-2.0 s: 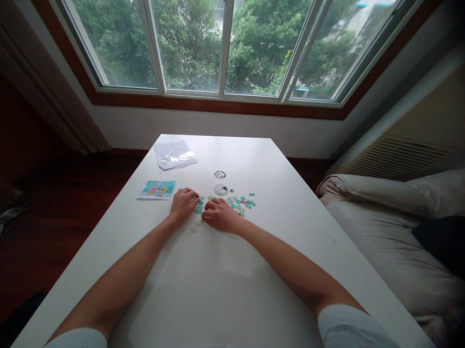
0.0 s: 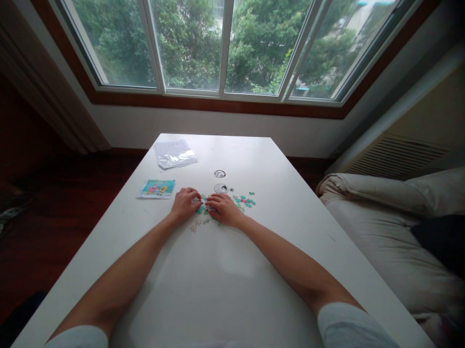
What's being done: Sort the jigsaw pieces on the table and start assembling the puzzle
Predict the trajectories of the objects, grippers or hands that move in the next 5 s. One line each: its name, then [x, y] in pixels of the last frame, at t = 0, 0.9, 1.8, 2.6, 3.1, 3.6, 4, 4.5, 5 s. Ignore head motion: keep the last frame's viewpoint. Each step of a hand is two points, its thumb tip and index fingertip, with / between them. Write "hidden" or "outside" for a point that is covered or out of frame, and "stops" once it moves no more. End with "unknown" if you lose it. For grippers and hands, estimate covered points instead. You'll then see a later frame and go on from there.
pile of small colorful jigsaw pieces: [234, 202] [234, 202] [214, 204] [232, 203] [232, 204] [228, 206] [228, 206] [228, 206] [223, 209]
left hand: [199, 201]/[200, 199] [195, 199]/[199, 198] [193, 198]/[192, 198] [192, 198]/[192, 198] [190, 198]/[193, 199] [190, 196]/[193, 197] [190, 196]/[193, 197] [190, 196]/[193, 198] [203, 203]/[206, 203]
right hand: [209, 212]/[204, 206] [209, 210]/[205, 208] [210, 211]/[207, 212] [202, 224]/[203, 222] [200, 222]/[201, 222] [197, 233]/[197, 230] [195, 236]/[197, 232] [226, 213]/[226, 207] [230, 207]/[227, 203]

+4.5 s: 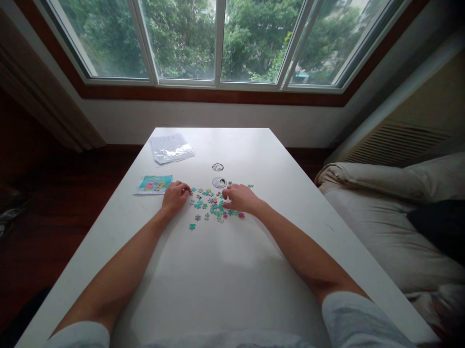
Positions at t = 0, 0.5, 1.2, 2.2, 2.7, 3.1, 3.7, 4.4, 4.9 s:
pile of small colorful jigsaw pieces: [217, 204] [218, 204] [217, 206] [217, 208] [218, 208] [221, 204] [223, 205] [225, 208] [228, 216]
pink jigsaw piece: [241, 216] [241, 216] [241, 216] [241, 216] [241, 216] [241, 216] [241, 216] [243, 218] [244, 227]
left hand: [187, 191]/[190, 193] [200, 198]/[204, 198] [211, 210]/[217, 209] [208, 206]/[211, 207] [208, 206]/[212, 206] [206, 204]/[211, 199] [209, 205]/[212, 195] [215, 212]/[214, 195] [215, 208]/[215, 195]
right hand: [224, 206]/[224, 201] [228, 201]/[226, 197] [224, 208]/[220, 206] [218, 207]/[217, 206] [219, 200]/[217, 201] [236, 183]/[233, 184] [230, 188]/[229, 181] [223, 197]/[225, 184] [232, 202]/[230, 189]

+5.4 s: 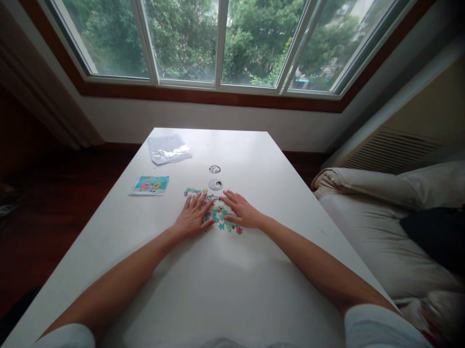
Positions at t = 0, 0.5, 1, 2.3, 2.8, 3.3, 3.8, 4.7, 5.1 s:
pile of small colorful jigsaw pieces: [219, 214] [217, 208] [223, 206] [214, 207] [214, 208] [214, 205] [216, 205] [210, 201] [210, 201]
pink jigsaw piece: [239, 230] [239, 230] [239, 230] [239, 230] [239, 230] [239, 230] [239, 230] [224, 216] [225, 217]
left hand: [213, 220]/[213, 201] [211, 214]/[215, 201] [217, 222]/[224, 212] [200, 199]/[202, 195] [211, 214]/[209, 193] [208, 209]/[209, 194] [217, 226]/[219, 202] [223, 230]/[229, 220] [221, 225]/[228, 216]
right hand: [224, 220]/[220, 199] [222, 204]/[217, 191] [229, 204]/[225, 202] [228, 203]/[223, 198] [220, 217]/[218, 193] [224, 221]/[219, 195] [224, 212]/[220, 193] unknown

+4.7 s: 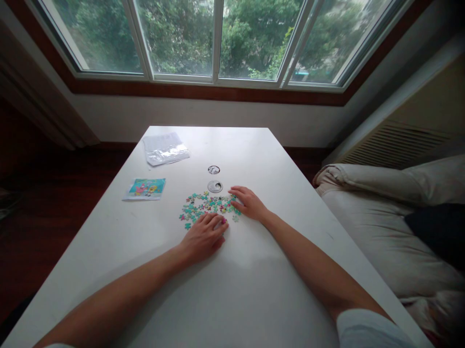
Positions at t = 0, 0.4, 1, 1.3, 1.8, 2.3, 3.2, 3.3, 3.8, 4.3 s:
left hand: [224, 238]/[229, 227] [221, 233]/[229, 223] [226, 242]/[233, 228] [227, 243]/[232, 227] [232, 252]/[235, 233] [230, 249]/[235, 232] [229, 245]/[232, 235] [228, 244]/[231, 235] [216, 230]/[220, 229] [209, 215]/[211, 210]

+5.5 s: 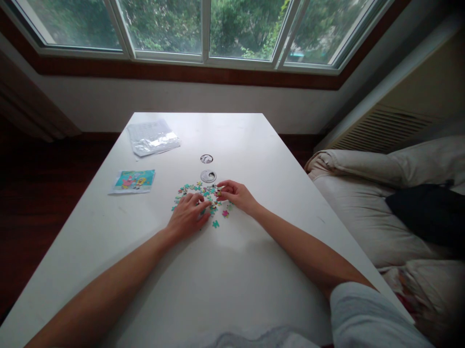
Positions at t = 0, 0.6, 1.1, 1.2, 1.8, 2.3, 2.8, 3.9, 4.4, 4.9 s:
yellow patterned jigsaw piece: [218, 191] [220, 193] [215, 199] [214, 202] [215, 202] [216, 205] [215, 210] [218, 206] [217, 207] [220, 204]
left hand: [208, 212]/[212, 205] [210, 217]/[216, 212] [206, 209]/[202, 212] [204, 209]/[201, 211] [205, 211]/[211, 210] [207, 211]/[209, 209] [207, 214]/[209, 214] [206, 213]/[209, 211] stops
right hand: [219, 194]/[218, 188] [220, 194]/[222, 191] [216, 202]/[215, 200] [216, 205]/[214, 203] [219, 203]/[214, 202] [220, 207]/[218, 208] [216, 216]/[217, 212] [219, 208]/[216, 207] stops

